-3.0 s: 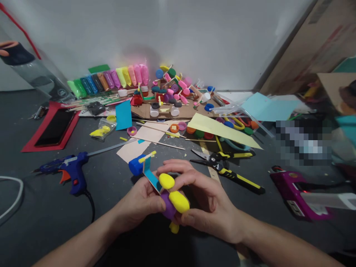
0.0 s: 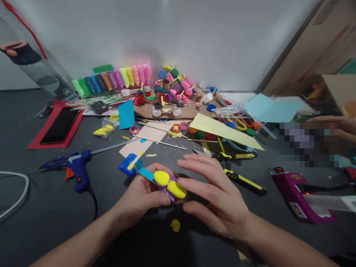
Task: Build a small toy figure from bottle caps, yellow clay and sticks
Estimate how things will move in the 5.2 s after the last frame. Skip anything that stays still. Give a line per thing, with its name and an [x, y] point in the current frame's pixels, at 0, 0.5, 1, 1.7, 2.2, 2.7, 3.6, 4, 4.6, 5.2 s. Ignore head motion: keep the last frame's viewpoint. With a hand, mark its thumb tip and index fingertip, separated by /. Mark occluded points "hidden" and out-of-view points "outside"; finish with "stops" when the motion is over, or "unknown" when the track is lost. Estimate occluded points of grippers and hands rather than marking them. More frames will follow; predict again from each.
toy figure of blue and purple caps with yellow clay: [155, 178] [156, 180] [156, 180] [158, 184] [163, 187] [160, 184] [166, 159] [167, 160] [166, 166] [190, 176]
left hand: [176, 200]/[171, 177] [183, 200]/[172, 175] [181, 199]/[171, 178] [183, 211]/[171, 183] [184, 219]/[182, 189] [183, 215]/[183, 190] [173, 181]/[169, 154] [159, 166]/[155, 149] [156, 175]/[152, 147] [160, 189]/[168, 184]
right hand: [185, 208]/[176, 184] [175, 196]/[173, 174] [175, 197]/[173, 175] [182, 213]/[171, 188] [184, 226]/[178, 199] [186, 229]/[170, 184] [182, 171]/[182, 156] [183, 166]/[182, 155] [202, 161]/[197, 162] [176, 229]/[179, 232]

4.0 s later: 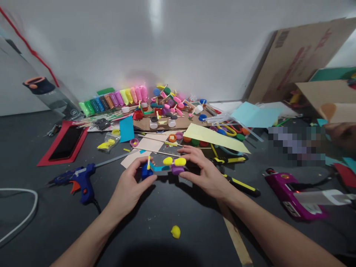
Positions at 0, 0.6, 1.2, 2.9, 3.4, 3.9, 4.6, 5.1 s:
toy figure of blue and purple caps with yellow clay: [164, 168] [163, 173] [174, 176] stops
small lump of yellow clay: [176, 231] [176, 231] hidden hidden hidden hidden hidden [157, 171]
left hand: [157, 173]/[152, 159] [155, 182]/[150, 157] [157, 194]/[164, 188] [133, 184]/[194, 159] [137, 148]/[175, 127] [135, 145]/[171, 125] [137, 136]/[156, 121] unknown
right hand: [178, 173]/[178, 162] [193, 166]/[190, 168] [174, 231]/[178, 235] [142, 231]/[151, 150] [110, 249]/[109, 160] [105, 221]/[115, 138] [98, 235]/[100, 152] [109, 205]/[123, 131]

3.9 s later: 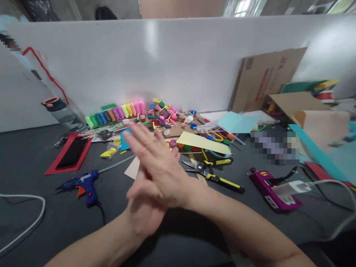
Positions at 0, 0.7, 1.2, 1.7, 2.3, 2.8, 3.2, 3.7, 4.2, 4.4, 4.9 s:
small lump of yellow clay: hidden hidden [152, 168] [148, 167] [143, 166] [141, 176] [141, 177] [142, 176] [143, 175] [142, 178] [144, 169]
left hand: [135, 146]/[161, 132] [136, 141]/[151, 130] unknown
right hand: [113, 200]/[120, 142] [109, 210]/[110, 152] [116, 190]/[126, 137] [115, 205]/[119, 146] [146, 163]/[139, 151] [139, 177]/[135, 172] [137, 180]/[137, 175] [139, 176]/[135, 172] [140, 176]/[137, 173] [140, 176]/[138, 177] [144, 168]/[139, 171]

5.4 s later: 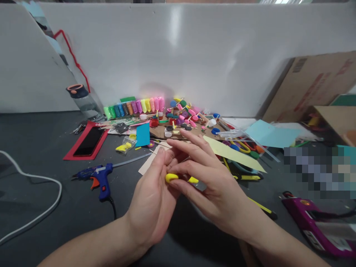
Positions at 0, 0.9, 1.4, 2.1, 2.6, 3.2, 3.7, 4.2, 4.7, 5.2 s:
small lump of yellow clay: [171, 177] [173, 181] [171, 181] [174, 181] [174, 181] [183, 174] [182, 174] [183, 177] [179, 173] [189, 162]
left hand: [167, 145]/[186, 137] [169, 149]/[184, 150] [169, 148]/[185, 139] [172, 152]/[188, 144] [172, 152]/[189, 153] [183, 157]/[196, 149] [182, 157]/[195, 151] [184, 158]/[200, 154] [177, 155]/[193, 150] [197, 163]/[202, 148]
right hand: [173, 177]/[167, 177] [174, 179]/[168, 181] [174, 178]/[166, 178] [177, 181]/[172, 184] [177, 179]/[171, 183] [182, 172]/[177, 169] [184, 171]/[178, 170] [187, 173]/[178, 172] [190, 166]/[181, 169] [197, 161]/[194, 164]

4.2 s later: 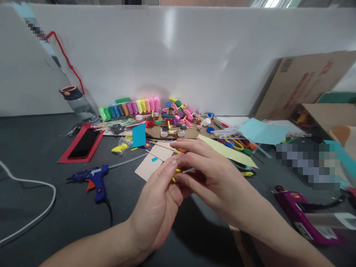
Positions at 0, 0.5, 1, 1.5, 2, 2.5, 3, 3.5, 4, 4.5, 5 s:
small lump of yellow clay: [176, 174] [173, 170] [182, 160] [181, 159] [176, 157] [176, 159] [179, 159] [178, 161] [180, 166] [178, 169] [178, 161]
left hand: [178, 156]/[191, 152] [170, 153]/[185, 147] [189, 160]/[194, 145] [188, 161]/[194, 147] [182, 153]/[189, 145] [181, 152]/[196, 150] [184, 153]/[198, 150] [184, 155]/[196, 149] [187, 159]/[200, 150] [186, 164]/[198, 158] [185, 157]/[195, 147]
right hand: [180, 170]/[172, 170] [183, 163]/[174, 166] [189, 158]/[187, 161] [188, 157]/[186, 161] [189, 157]/[177, 155] [184, 161]/[172, 150] [184, 164]/[173, 153] [183, 167]/[171, 155] [183, 172]/[170, 157] [183, 171]/[174, 161] [184, 170]/[170, 154]

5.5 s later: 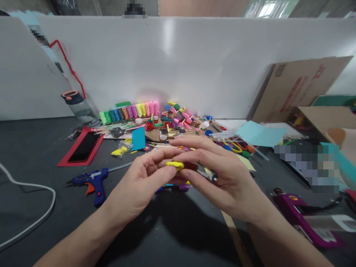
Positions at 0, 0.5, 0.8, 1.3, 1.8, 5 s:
small lump of yellow clay: [175, 165] [177, 168] [170, 171] [167, 174] [165, 174] hidden
left hand: [182, 165]/[192, 150] [156, 139]/[186, 138] [159, 144]/[186, 143] [159, 149]/[175, 145] [155, 144]/[185, 140] [149, 147]/[162, 133]
right hand: [181, 168]/[170, 163] [181, 163]/[173, 164] [177, 166]/[172, 168] [176, 166]/[163, 158] [173, 180]/[165, 182] [145, 204]/[130, 165]

